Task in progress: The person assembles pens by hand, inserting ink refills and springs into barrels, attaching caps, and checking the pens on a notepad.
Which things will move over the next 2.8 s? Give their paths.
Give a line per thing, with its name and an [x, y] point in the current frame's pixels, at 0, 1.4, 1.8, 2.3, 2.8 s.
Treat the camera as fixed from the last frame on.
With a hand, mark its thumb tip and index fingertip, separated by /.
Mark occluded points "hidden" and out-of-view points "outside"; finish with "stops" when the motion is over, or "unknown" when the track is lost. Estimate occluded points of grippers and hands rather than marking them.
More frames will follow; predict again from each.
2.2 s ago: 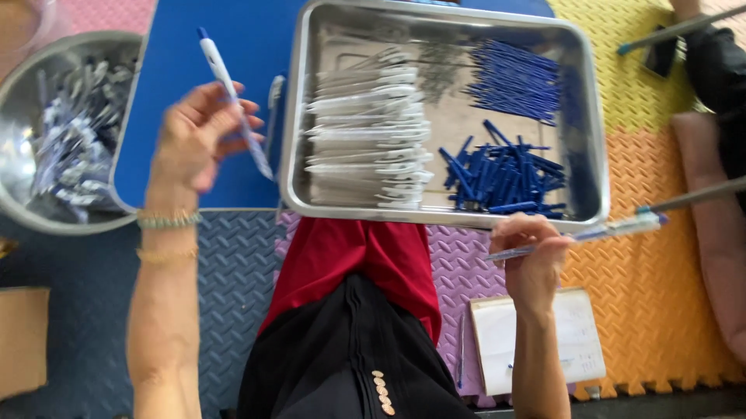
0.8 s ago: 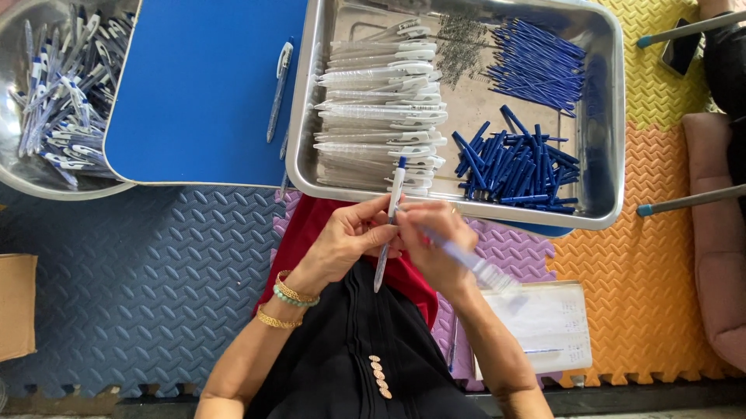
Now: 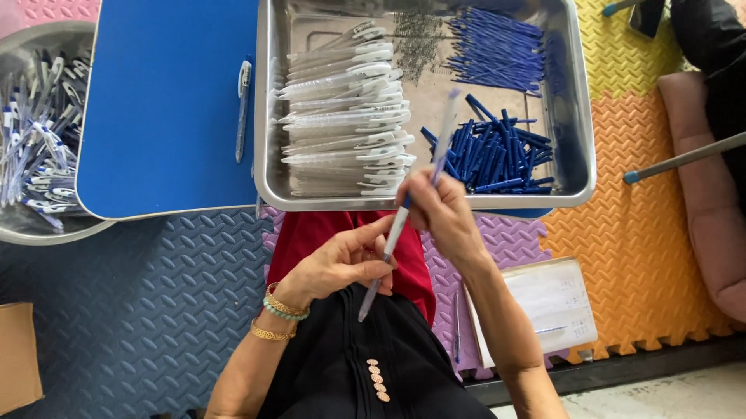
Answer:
white and clear pen with blue button: [444, 140] [547, 97] [576, 89] [495, 123] [573, 36]
white and clear pen: [385, 256] [402, 271] [392, 256] [392, 254] [363, 229]
blue plunger tube: [407, 200] [487, 166] [521, 140] hidden hidden
thin blue ink refill: hidden [452, 209] [455, 194] [455, 193] hidden
left hand: [390, 270]/[400, 215] [424, 260]/[437, 217] [418, 238]/[430, 212] [424, 233]/[438, 204] [396, 206]/[409, 197]
right hand: [413, 176]/[399, 197] [520, 127]/[509, 134] [546, 116]/[539, 121] [482, 155]/[473, 166] [559, 42]/[550, 53]

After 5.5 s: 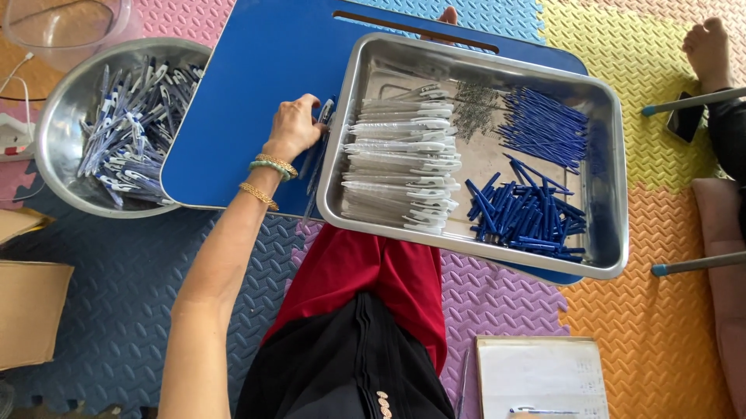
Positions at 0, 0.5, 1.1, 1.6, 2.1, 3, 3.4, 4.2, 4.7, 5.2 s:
white and clear pen with blue button: hidden [574, 372] [493, 231] [492, 233] [496, 240] [492, 268] [487, 277] [493, 198] [544, 175] [591, 178]
white and clear pen: [315, 134] [278, 126] [379, 223] [392, 233] [398, 237] [405, 244] [404, 245] [410, 278] [408, 303] [417, 311]
blue plunger tube: hidden [283, 72] [405, 161] [414, 173] [418, 181] [425, 188] [427, 189] [449, 237] [480, 225] [522, 217]
thin blue ink refill: hidden hidden hidden hidden hidden hidden hidden hidden [452, 254] [471, 269]
left hand: [323, 127]/[318, 108] [282, 123]/[287, 102] [381, 216]/[399, 193] [395, 231]/[416, 207] [402, 240]/[416, 207] [408, 246]/[424, 214] [408, 246]/[423, 215] [410, 283]/[435, 246] [411, 304]/[440, 261] [433, 306]/[458, 267]

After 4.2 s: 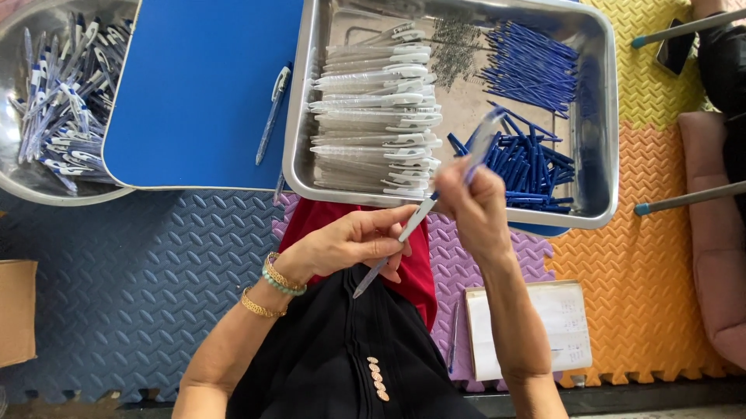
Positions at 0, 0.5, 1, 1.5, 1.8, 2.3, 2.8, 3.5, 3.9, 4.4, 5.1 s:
white and clear pen with blue button: [480, 149] [536, 119] [586, 118] [477, 169] [572, 93] [604, 78] [633, 60] [452, 248] [397, 237] [399, 238] [473, 205]
white and clear pen: [394, 247] [393, 271] [402, 279] [400, 253] [385, 230] [432, 138] [425, 17] hidden hidden hidden hidden
white and clear pen: [273, 114] [273, 114] [273, 114] [273, 114] [273, 114] [273, 114] [273, 114] [273, 114] [273, 114] [254, 106] [361, 211]
blue plunger tube: [435, 197] [467, 180] [511, 167] hidden hidden hidden hidden hidden hidden hidden hidden
blue plunger tube: hidden hidden hidden hidden hidden hidden hidden hidden hidden [259, 47] [393, 151]
thin blue ink refill: hidden [439, 213] [459, 228] [454, 198] [477, 165] [514, 130] [560, 77] hidden hidden hidden hidden
left hand: [396, 249]/[420, 207] [398, 270]/[427, 222] [421, 269]/[446, 226] [424, 239]/[445, 199] [413, 212]/[432, 182] [460, 154]/[459, 137] [454, 45]/[440, 41] [397, 117]/[407, 101] [302, 59]/[297, 30] [260, 97]/[261, 89] [361, 195]/[385, 180]
right hand: [444, 169]/[438, 184] [491, 138]/[475, 160] [541, 136]/[529, 145] [476, 177]/[473, 181] [537, 126]/[530, 138] [566, 104]/[554, 117] [604, 67]/[601, 68] [442, 244]/[445, 241] [395, 250]/[407, 252] [395, 251]/[409, 260] [406, 198]/[423, 192]

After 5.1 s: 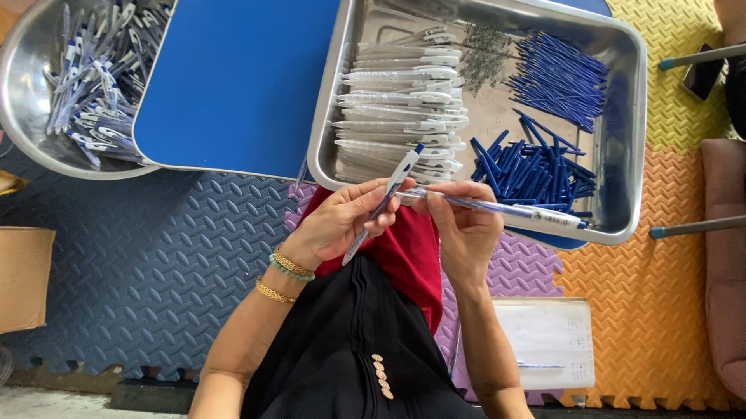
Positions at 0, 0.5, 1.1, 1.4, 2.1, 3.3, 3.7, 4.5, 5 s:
white and clear pen with blue button: [495, 207] [500, 214] [559, 210] [519, 155] [589, 138] [650, 92] [646, 87] [396, 254] [391, 248]
white and clear pen: [382, 205] [398, 209] [407, 210] [419, 223] [417, 253] [413, 214] [389, 112] [468, 15] hidden
blue plunger tube: [418, 149] [430, 156] [438, 177] [455, 193] [502, 188] hidden hidden hidden hidden
thin blue ink refill: hidden hidden hidden hidden [470, 211] [571, 113] hidden hidden hidden
left hand: [383, 189]/[407, 177] [400, 199]/[414, 179] [405, 210]/[422, 191] [415, 224]/[434, 203] [442, 243]/[466, 211] [446, 212]/[471, 181] [408, 128]/[420, 116] [472, 45]/[461, 48] [424, 135]/[430, 124]
right hand: [429, 196]/[446, 191] [427, 196]/[442, 195] [495, 196]/[464, 214] [478, 170]/[455, 184] [546, 159]/[525, 164] [605, 95]/[591, 106] [626, 87]/[617, 86] [394, 263]/[406, 274] [387, 258]/[402, 266]

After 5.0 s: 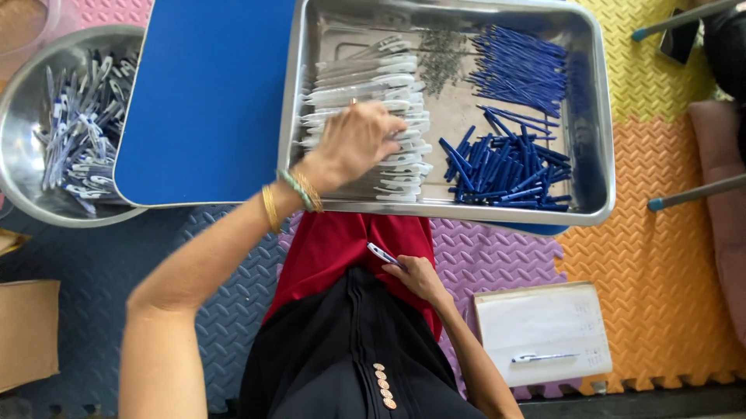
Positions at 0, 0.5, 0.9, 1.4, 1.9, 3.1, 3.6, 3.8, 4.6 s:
white and clear pen with blue button: [386, 257] [392, 255] [388, 258] [398, 262] [473, 213] [514, 181] [515, 123] [587, 112] [484, 143]
white and clear pen: hidden hidden [254, 132] [229, 122] [353, 210] [380, 233] [394, 249] [399, 251] [448, 129]
white and clear pen: hidden hidden [264, 107] [242, 126] stops
blue plunger tube: hidden hidden hidden hidden [370, 154] [411, 187] [452, 190] [505, 169] hidden
left hand: [395, 145]/[399, 133] [281, 152]/[276, 126] [252, 148]/[249, 136] [240, 136]/[238, 126] [365, 220]/[367, 180] [393, 241]/[394, 210] [409, 254]/[414, 224] [413, 256]/[419, 230] [459, 141]/[461, 147]
right hand: [383, 268]/[399, 273] [388, 266]/[402, 272] [385, 268]/[400, 274] [392, 280]/[406, 289] [394, 210]/[409, 200] [444, 190]/[425, 214] [483, 159]/[468, 172] [545, 138]/[532, 141] [477, 148]/[463, 154]

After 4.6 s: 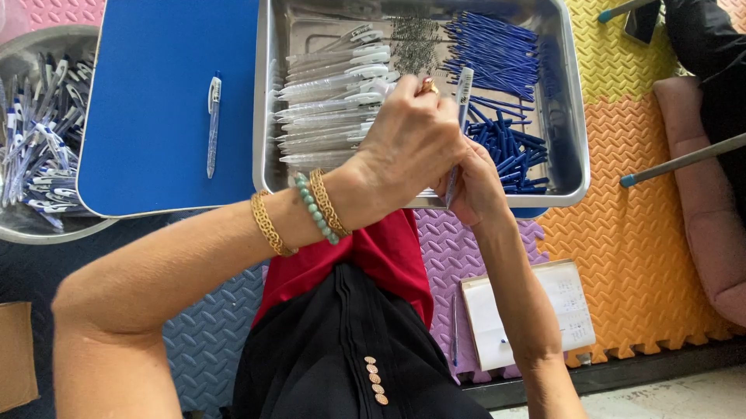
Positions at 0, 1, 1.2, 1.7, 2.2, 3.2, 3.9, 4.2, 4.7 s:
white and clear pen with blue button: [459, 128] [529, 76] [560, 61] [610, 54] [549, 173] [444, 178] [449, 205] [446, 238] [429, 139]
white and clear pen: [422, 116] [432, 73] [428, 48] [347, 57] hidden hidden hidden hidden hidden
white and clear pen: [213, 125] [213, 125] [213, 125] [213, 125] [212, 124] [347, 201] [356, 206] [358, 212] [373, 252]
blue plunger tube: hidden hidden hidden hidden hidden [356, 139] [363, 141] [369, 146] [401, 192]
thin blue ink refill: hidden [475, 95] [501, 73] hidden hidden hidden hidden hidden hidden
left hand: [434, 128]/[436, 134] [432, 86]/[433, 82] [421, 58]/[432, 60] [372, 79]/[361, 65] [229, 117]/[212, 107] [357, 203]/[366, 169] [368, 206]/[372, 171] [371, 209]/[376, 177] [384, 254]/[395, 196]
right hand: [453, 134]/[439, 140] [504, 93]/[499, 102] [528, 73]/[523, 85] [570, 73]/[559, 77] [546, 174]/[514, 181] [382, 179]/[389, 173] [375, 192]/[387, 192] [381, 206]/[388, 213] [397, 174]/[394, 184]

